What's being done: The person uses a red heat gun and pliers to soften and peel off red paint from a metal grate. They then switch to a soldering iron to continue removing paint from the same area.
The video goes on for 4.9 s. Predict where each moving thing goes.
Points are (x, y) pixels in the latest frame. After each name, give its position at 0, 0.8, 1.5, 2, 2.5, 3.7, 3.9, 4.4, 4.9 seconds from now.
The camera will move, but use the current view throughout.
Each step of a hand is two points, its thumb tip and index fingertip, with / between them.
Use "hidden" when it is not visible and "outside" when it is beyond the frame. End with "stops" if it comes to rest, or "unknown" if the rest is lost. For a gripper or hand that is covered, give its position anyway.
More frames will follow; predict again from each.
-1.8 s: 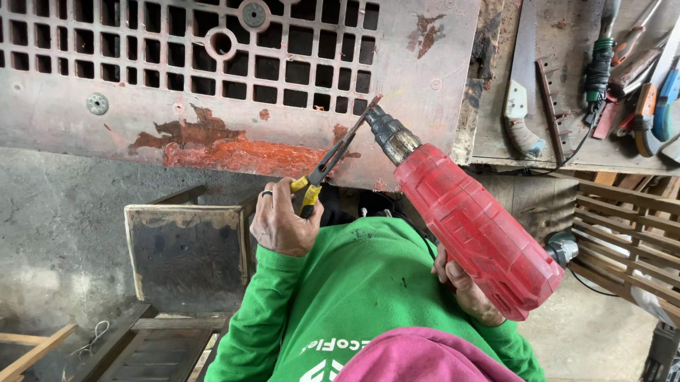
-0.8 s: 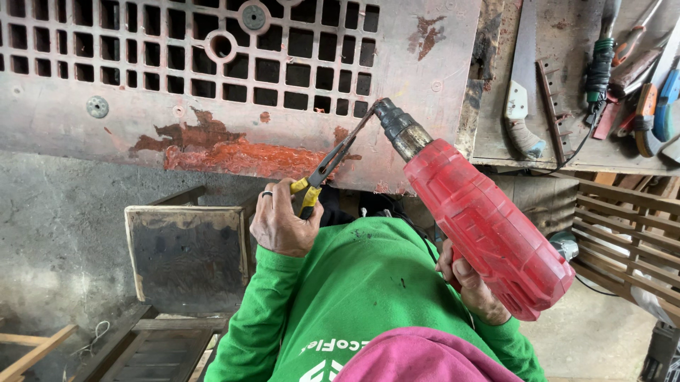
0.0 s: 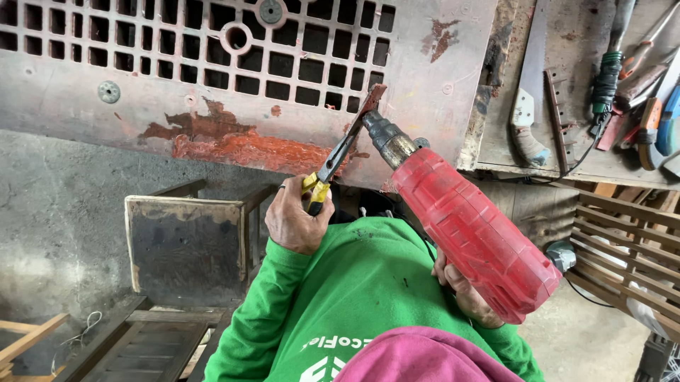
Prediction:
red heat gun: (465, 223) (478, 219) (481, 220) (482, 220) (484, 221) (481, 219) (477, 220) (459, 226) (455, 231)
yellow-handled needle-nose pliers: (323, 176) (325, 178) (326, 178) (325, 177) (327, 177) (327, 174) (327, 173) (326, 165) (326, 162)
reddish-brown plastic strip: (368, 107) (368, 114) (371, 115) (370, 117) (373, 118) (373, 113) (373, 110) (375, 96) (380, 99)
right hand: (448, 270)/(441, 246) (460, 267)/(445, 239) (463, 268)/(450, 234) (464, 270)/(451, 236) (464, 266)/(450, 237) (462, 268)/(447, 241) (454, 265)/(442, 244) (437, 269)/(429, 257) (433, 272)/(428, 249)

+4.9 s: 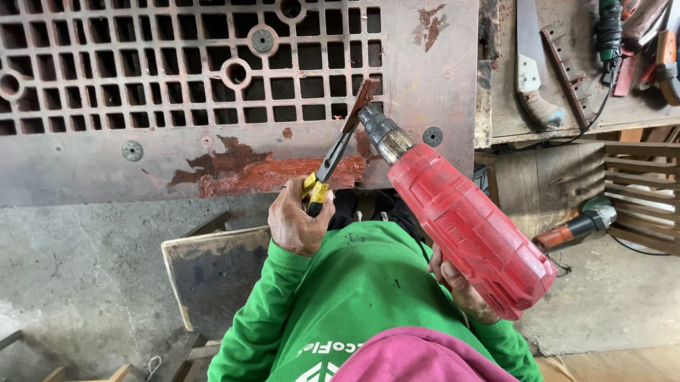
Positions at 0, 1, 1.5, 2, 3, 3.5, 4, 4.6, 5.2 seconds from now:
red heat gun: (461, 220) (468, 229) (473, 228) (479, 225) (479, 225) (475, 223) (468, 222) (476, 215) (476, 215)
reddish-brown plastic strip: (361, 103) (376, 109) (377, 110) (378, 111) (378, 111) (378, 104) (369, 95) (365, 101) (362, 109)
left hand: (331, 194)/(313, 186) (325, 190)/(307, 172) (325, 190)/(307, 172) (326, 191)/(306, 172) (326, 191)/(306, 173) (332, 192)/(315, 174) (337, 192)/(328, 179) (336, 197)/(326, 184) (327, 195)/(308, 180)
right hand: (447, 265)/(439, 241) (450, 275)/(440, 248) (453, 272)/(442, 243) (460, 273)/(450, 234) (461, 274)/(450, 235) (455, 273)/(445, 253) (452, 272)/(441, 232) (460, 264)/(444, 235) (464, 258)/(449, 229)

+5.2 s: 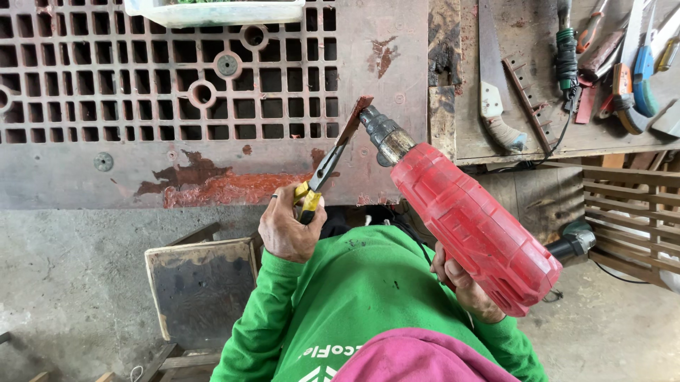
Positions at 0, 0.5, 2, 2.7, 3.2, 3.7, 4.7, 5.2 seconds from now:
red heat gun: (464, 219) (463, 215) (466, 214) (467, 215) (466, 214) (466, 215) (461, 214) (445, 219)
reddish-brown plastic strip: (354, 120) (347, 118) (348, 122) (351, 124) (351, 123) (350, 124) (350, 117) (337, 106)
right hand: (453, 260)/(439, 234) (451, 261)/(441, 244) (454, 261)/(441, 244) (454, 261)/(440, 243) (456, 261)/(440, 242) (453, 261)/(440, 248) (448, 263)/(435, 239) (435, 267)/(423, 239)

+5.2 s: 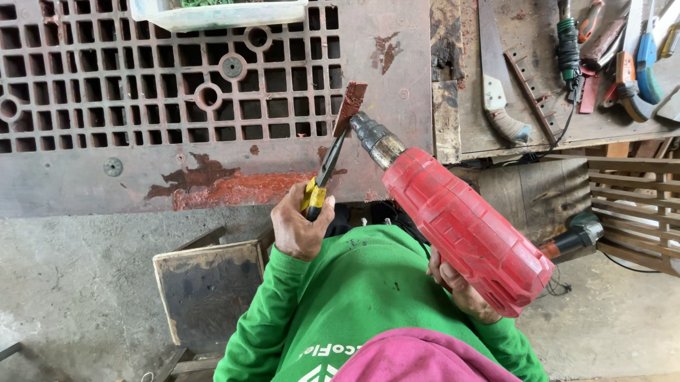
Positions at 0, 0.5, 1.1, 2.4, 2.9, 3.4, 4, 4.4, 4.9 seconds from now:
red heat gun: (456, 222) (459, 219) (452, 215) (462, 225) (466, 217) (473, 214) (485, 191) (481, 188) (485, 186)
yellow-handled needle-nose pliers: (321, 181) (321, 182) (313, 182) (315, 175) (323, 177) (324, 182) (327, 190) (331, 198) (328, 197)
reddish-brown plastic strip: (350, 107) (351, 109) (343, 112) (367, 123) (373, 132) (365, 114) (350, 103) (354, 110) (353, 111)
left hand: (331, 198)/(318, 188) (330, 199)/(319, 189) (320, 198)/(304, 189) (314, 194)/(295, 175) (319, 196)/(304, 176) (333, 206)/(324, 191) (298, 191)/(341, 220) (303, 198)/(345, 234) (299, 199)/(341, 232)
right hand: (445, 269)/(433, 241) (448, 266)/(434, 234) (444, 262)/(430, 239) (447, 270)/(433, 258) (446, 264)/(432, 258) (460, 266)/(451, 234) (498, 243)/(455, 226) (495, 243)/(455, 222) (501, 242)/(458, 221)

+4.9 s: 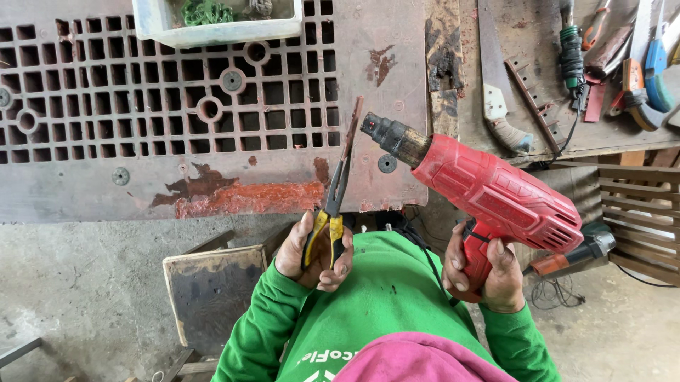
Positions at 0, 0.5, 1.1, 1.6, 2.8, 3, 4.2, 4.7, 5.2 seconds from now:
red heat gun: (484, 191) (483, 186) (484, 187) (482, 184) (469, 171) (468, 170) (464, 170) (464, 172) (469, 167)
yellow-handled needle-nose pliers: (331, 208) (332, 210) (327, 212) (320, 214) (312, 218) stops
reddish-brown plastic strip: (353, 123) (356, 125) (353, 128) (348, 135) (332, 136) stops
left hand: (303, 211)/(345, 242) (302, 214)/(346, 244) (297, 215)/(339, 246) (289, 217)/(331, 249) (281, 224)/(327, 249) stops
right hand: (504, 245)/(460, 227) (503, 241)/(458, 225) (505, 243)/(459, 224) (505, 242)/(462, 222) (496, 222)/(453, 210) (496, 221)/(452, 208) (493, 220)/(449, 206) (492, 221)/(449, 206) (499, 219)/(453, 205)

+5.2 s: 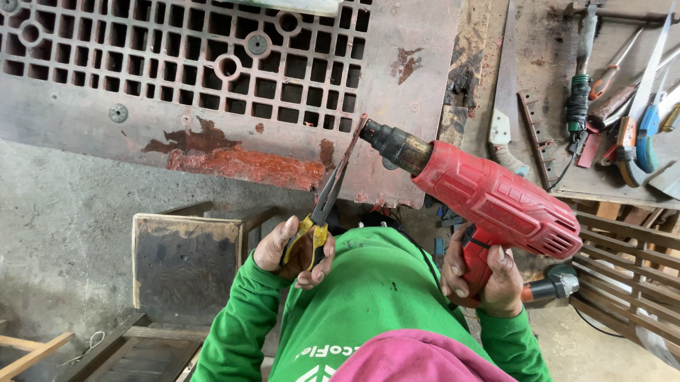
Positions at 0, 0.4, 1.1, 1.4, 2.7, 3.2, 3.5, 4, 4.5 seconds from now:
red heat gun: (483, 195) (488, 197) (490, 200) (490, 201) (479, 206) (477, 208) (477, 207) (481, 212) (478, 220)
left hand: (289, 215)/(326, 251) (290, 216)/(327, 252) (290, 214)/(327, 250) (289, 214)/(327, 249) (286, 209)/(323, 244) (285, 210)/(321, 248) (287, 209)/(318, 249) (284, 206)/(313, 248) (281, 203)/(308, 246)
right hand: (504, 251)/(460, 230) (508, 252)/(463, 229) (509, 256)/(462, 233) (508, 257)/(463, 233) (498, 260)/(457, 238) (497, 264)/(455, 241) (494, 264)/(453, 241) (494, 271)/(453, 244) (489, 280)/(448, 251)

